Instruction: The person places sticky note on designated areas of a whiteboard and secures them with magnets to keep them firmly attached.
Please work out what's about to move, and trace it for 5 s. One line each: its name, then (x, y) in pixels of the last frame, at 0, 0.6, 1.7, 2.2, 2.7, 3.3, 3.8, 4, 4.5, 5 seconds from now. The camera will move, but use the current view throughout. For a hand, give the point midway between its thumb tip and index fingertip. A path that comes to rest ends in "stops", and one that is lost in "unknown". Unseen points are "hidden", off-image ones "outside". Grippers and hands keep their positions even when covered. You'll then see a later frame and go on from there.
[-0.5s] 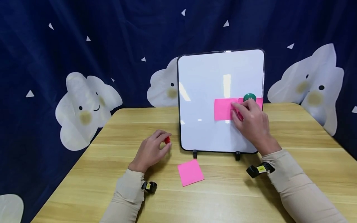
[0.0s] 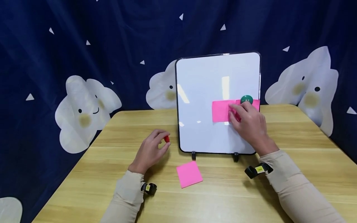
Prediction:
red round magnet: (166, 138) (180, 134) (194, 119) (201, 117) (207, 115) (213, 111) (219, 106) (221, 104) (224, 103) (224, 103)
left hand: (169, 140) (182, 135) (197, 121) (204, 118) (209, 117) (213, 117) (219, 111) (220, 109) (224, 108) (224, 107)

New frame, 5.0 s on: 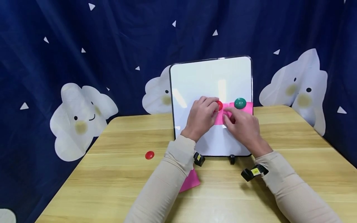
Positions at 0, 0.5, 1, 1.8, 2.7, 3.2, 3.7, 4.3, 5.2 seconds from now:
left hand: (218, 110) (218, 109) (219, 109) (208, 113) (190, 137) (187, 139) (178, 140) (167, 144) (154, 147)
right hand: (224, 114) (224, 113) (224, 114) (224, 114) (213, 124) (203, 133) (194, 146) (187, 161) (188, 168)

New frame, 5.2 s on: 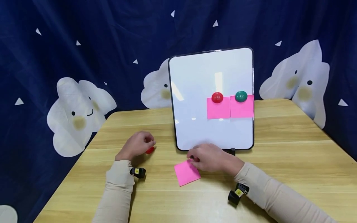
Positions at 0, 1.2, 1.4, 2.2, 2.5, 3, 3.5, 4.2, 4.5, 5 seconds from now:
pink sticky note: (187, 172) (187, 172) (187, 171) (186, 172) (187, 173) (187, 169) (186, 164) (186, 163) (186, 161) (186, 158)
left hand: (153, 143) (150, 150) (150, 150) (149, 150) (149, 150) stops
right hand: (189, 163) (191, 169) (191, 168) (191, 167) (191, 166) (192, 162) (191, 159) (190, 158) (190, 157) (190, 154)

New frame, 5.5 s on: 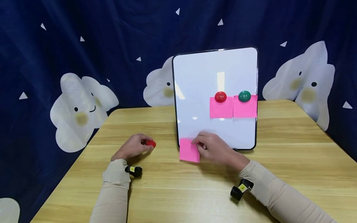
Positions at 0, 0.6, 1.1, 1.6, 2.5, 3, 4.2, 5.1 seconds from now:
red round magnet: (151, 144) (154, 142) (157, 141) (161, 139) (165, 137) (165, 135) stops
pink sticky note: (190, 151) (190, 143) (192, 141) (193, 138) (198, 129) (199, 121) (194, 112) (195, 109)
left hand: (151, 145) (154, 143) (158, 142) (162, 141) (165, 140) (166, 137) stops
right hand: (194, 146) (196, 141) (198, 138) (199, 135) (205, 126) (207, 119) (201, 108) (198, 105)

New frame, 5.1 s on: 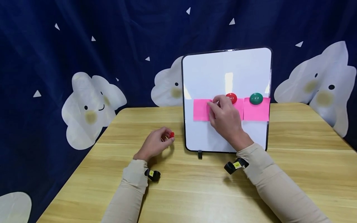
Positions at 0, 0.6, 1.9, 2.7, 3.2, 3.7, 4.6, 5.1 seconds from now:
red round magnet: (171, 135) (171, 134) (172, 125) (180, 115) (185, 110) (189, 105) (199, 99) (204, 98)
left hand: (172, 137) (171, 136) (174, 127) (180, 117) (185, 112) (189, 105) (201, 100) (205, 99)
right hand: (207, 107) (208, 108) (213, 114) stops

